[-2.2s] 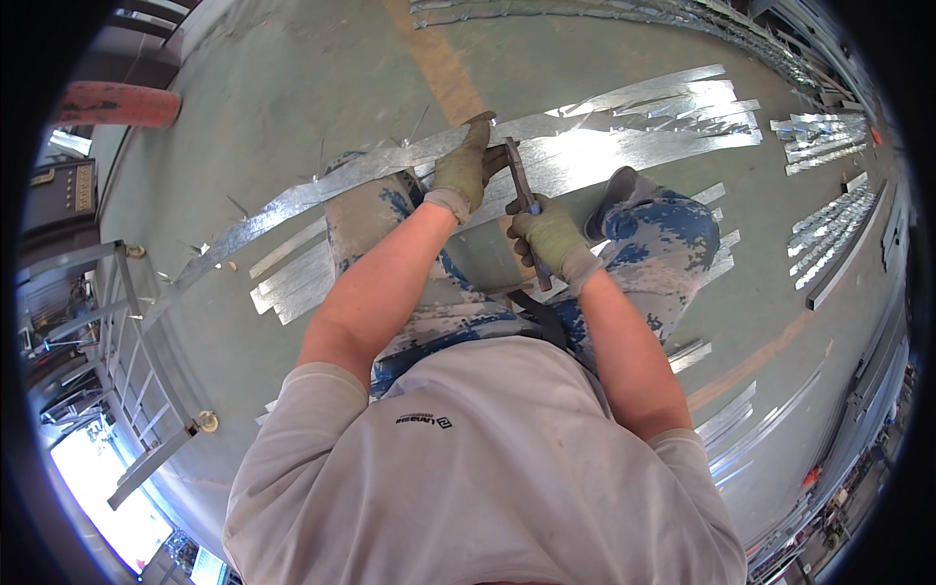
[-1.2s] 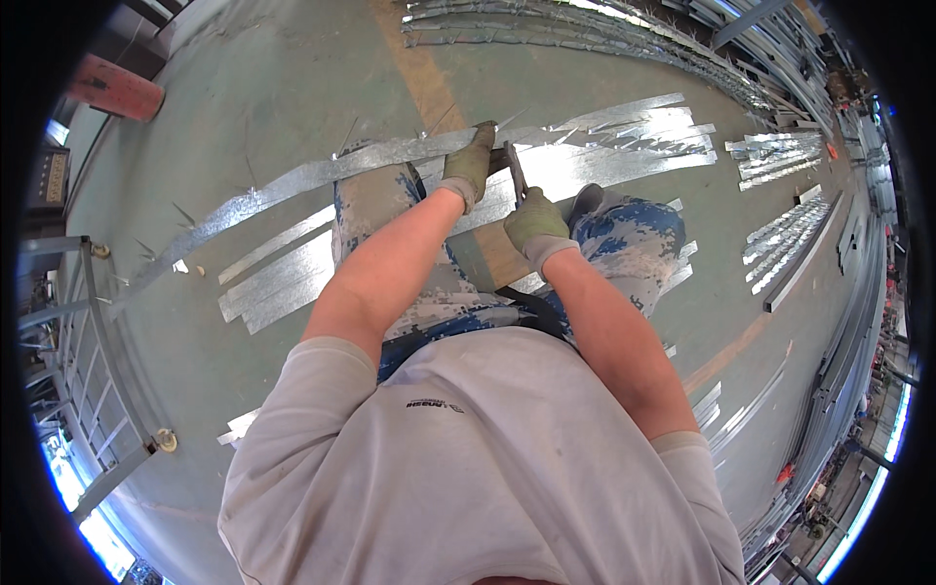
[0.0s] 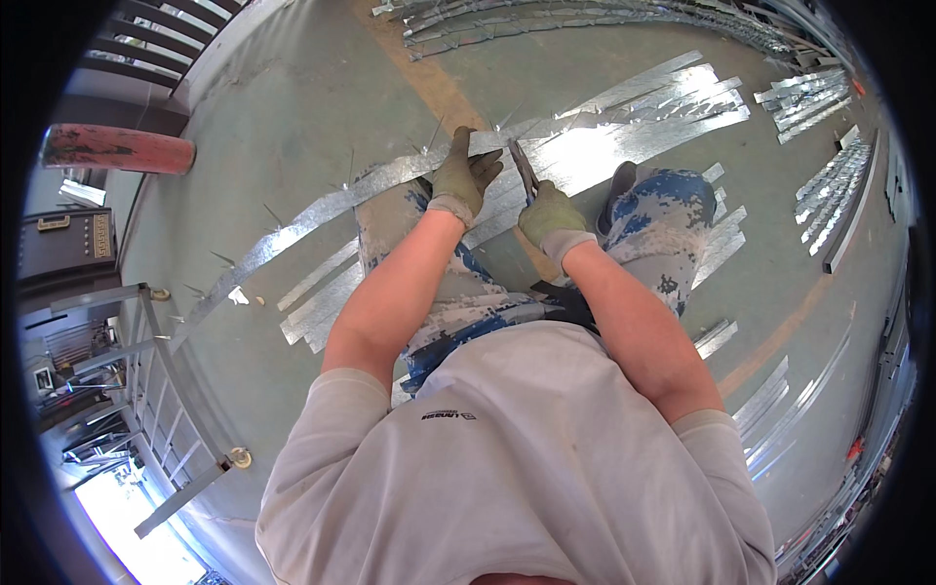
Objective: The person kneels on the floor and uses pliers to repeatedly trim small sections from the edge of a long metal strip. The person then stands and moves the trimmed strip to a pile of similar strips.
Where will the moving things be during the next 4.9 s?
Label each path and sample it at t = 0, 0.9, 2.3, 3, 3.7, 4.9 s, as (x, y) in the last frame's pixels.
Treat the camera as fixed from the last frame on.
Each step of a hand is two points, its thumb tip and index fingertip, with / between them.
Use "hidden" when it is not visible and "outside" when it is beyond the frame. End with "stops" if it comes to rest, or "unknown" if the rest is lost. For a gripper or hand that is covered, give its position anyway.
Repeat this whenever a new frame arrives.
pliers with blue-taped handle: (528, 178) (530, 185) (534, 183) (532, 181) (528, 185) (516, 200)
right hand: (533, 209)/(544, 195) (523, 218)/(533, 186) (531, 216)/(539, 190) (529, 216)/(540, 190) (538, 219)/(543, 189) (528, 234)/(523, 223)

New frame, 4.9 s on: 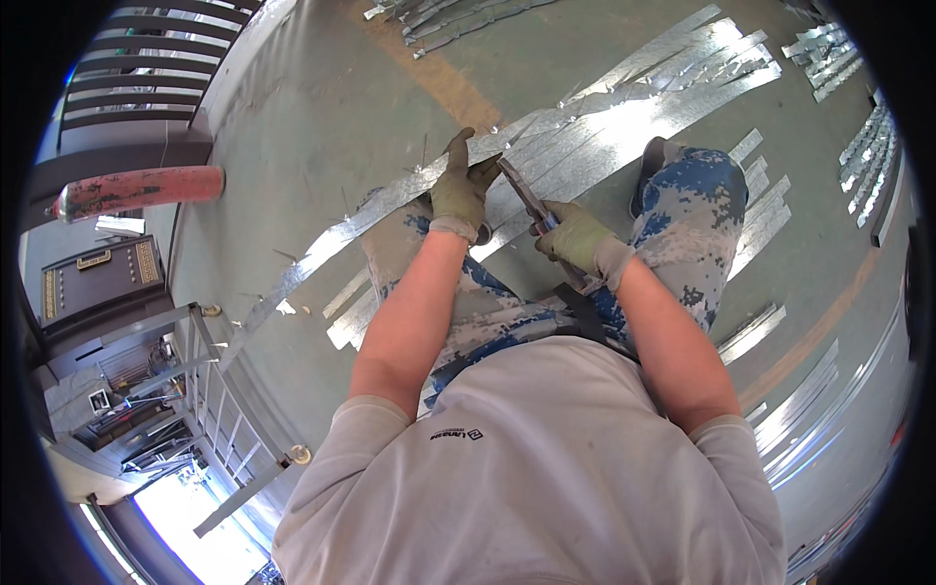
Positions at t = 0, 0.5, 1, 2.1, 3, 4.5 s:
pliers with blue-taped handle: (529, 202) (526, 203) (521, 203) (518, 184) (535, 206) (531, 190)
right hand: (545, 239)/(540, 225) (527, 240)/(521, 223) (515, 239)/(510, 206) (537, 229)/(541, 191) (537, 238)/(531, 215) (540, 225)/(547, 178)

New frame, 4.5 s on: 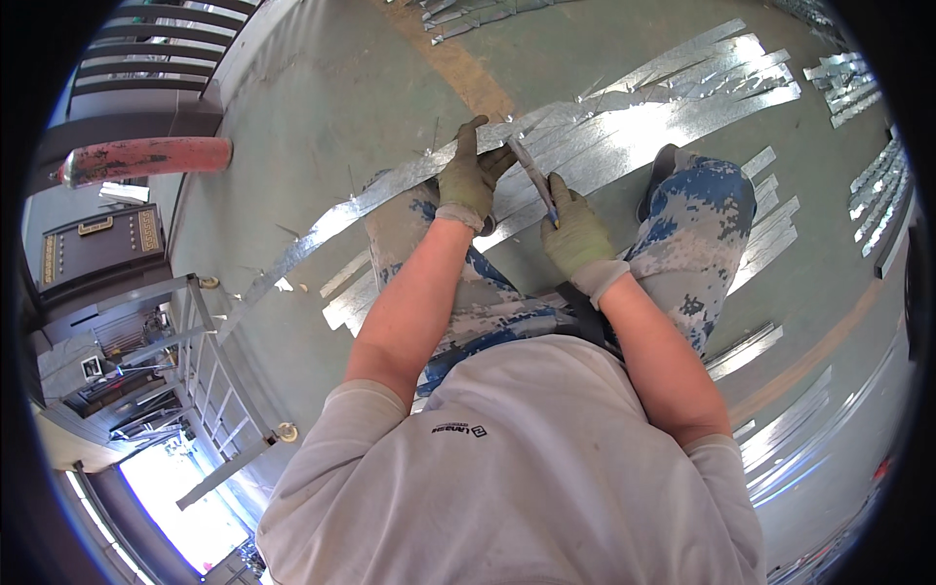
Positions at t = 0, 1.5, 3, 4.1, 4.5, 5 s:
pliers with blue-taped handle: (540, 186) (535, 163) (560, 170) (561, 166) (561, 175) (560, 151)
long spiked metal strip: (449, 152) (463, 144) (456, 149) (463, 145) (467, 144) (470, 140)
left hand: (464, 124)/(485, 120) (511, 133)/(508, 118) (473, 120)/(489, 115) (486, 118)/(500, 109) (481, 118)/(497, 111) (490, 117)/(501, 110)
right hand: (547, 221)/(557, 175) (551, 202)/(568, 178) (565, 207)/(576, 163) (562, 202)/(574, 160) (551, 208)/(564, 178) (571, 194)/(584, 168)

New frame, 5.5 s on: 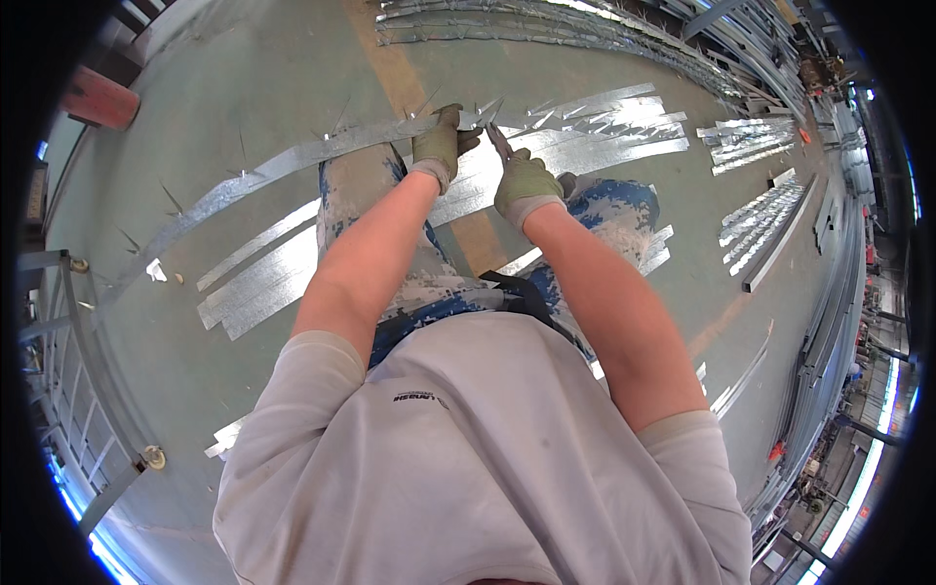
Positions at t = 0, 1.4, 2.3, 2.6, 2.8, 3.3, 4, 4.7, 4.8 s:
pliers with blue-taped handle: (503, 148) (535, 162) (491, 178) (489, 174) (491, 174) (493, 172) (498, 170) (497, 140) (492, 144)
long spiked metal strip: (426, 124) (433, 114) (392, 130) (391, 130) (392, 129) (391, 130) (394, 129) stops
left hand: (453, 108)/(459, 104) (403, 99)/(420, 100) (412, 105)/(424, 103) (410, 104)/(425, 103) (411, 104)/(424, 104) (410, 105)/(425, 103) (422, 114)/(430, 103) (432, 107)/(439, 103) (429, 107)/(437, 103)
right hand: (512, 187)/(529, 162) (529, 181)/(529, 177) (486, 209)/(484, 176) (484, 205)/(484, 169) (483, 201)/(482, 174) (488, 198)/(481, 188) (483, 192)/(484, 185) (506, 180)/(523, 163) (505, 178)/(523, 159)

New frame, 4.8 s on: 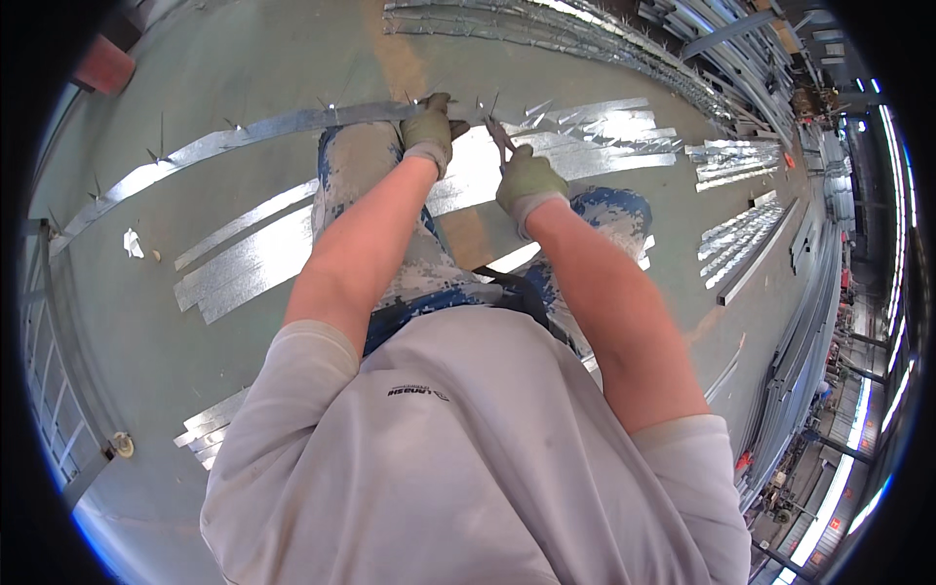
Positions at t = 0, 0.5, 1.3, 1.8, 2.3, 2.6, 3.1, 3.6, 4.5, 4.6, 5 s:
pliers with blue-taped handle: (502, 142) (521, 165) (484, 173) (480, 174) (468, 172) (470, 173) (475, 174) (483, 165) (495, 154) stops
left hand: (445, 97)/(452, 95) (441, 96)/(448, 93) (435, 96)/(443, 96) (436, 94)/(444, 96) (444, 105)/(448, 94) (448, 120)/(447, 94) (442, 97)/(450, 94) (452, 106)/(456, 95) (445, 107)/(437, 93) (438, 100)/(430, 92) (403, 85)/(418, 86)
right hand: (511, 176)/(530, 160) (524, 195)/(531, 188) (473, 201)/(470, 182) (465, 190)/(460, 180) (448, 185)/(445, 177) (447, 190)/(449, 179) (453, 194)/(454, 183) (479, 194)/(482, 184) (501, 184)/(509, 174) stops

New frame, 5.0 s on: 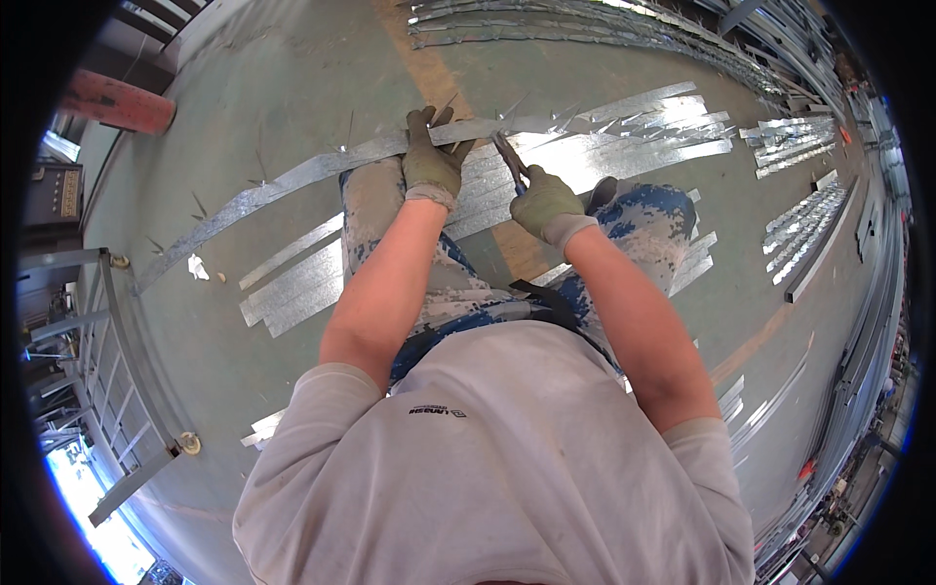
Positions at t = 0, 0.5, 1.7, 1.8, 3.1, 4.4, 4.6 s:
pliers with blue-taped handle: (515, 165) (518, 162) (534, 173) (535, 174) (540, 215) (533, 206) (534, 205)
long spiked metal strip: (442, 135) (462, 130) (490, 132) (491, 132) (483, 139) stops
left hand: (412, 113)/(431, 109) (424, 110)/(444, 107) (402, 113)/(422, 109) (405, 111)/(425, 108) (459, 114)/(475, 113) stops
right hand: (524, 200)/(531, 185) (531, 197)/(538, 187) (539, 220)/(547, 209) (541, 220)/(549, 209) (525, 230)/(526, 221) (516, 221)/(518, 217) (516, 221)/(518, 216)

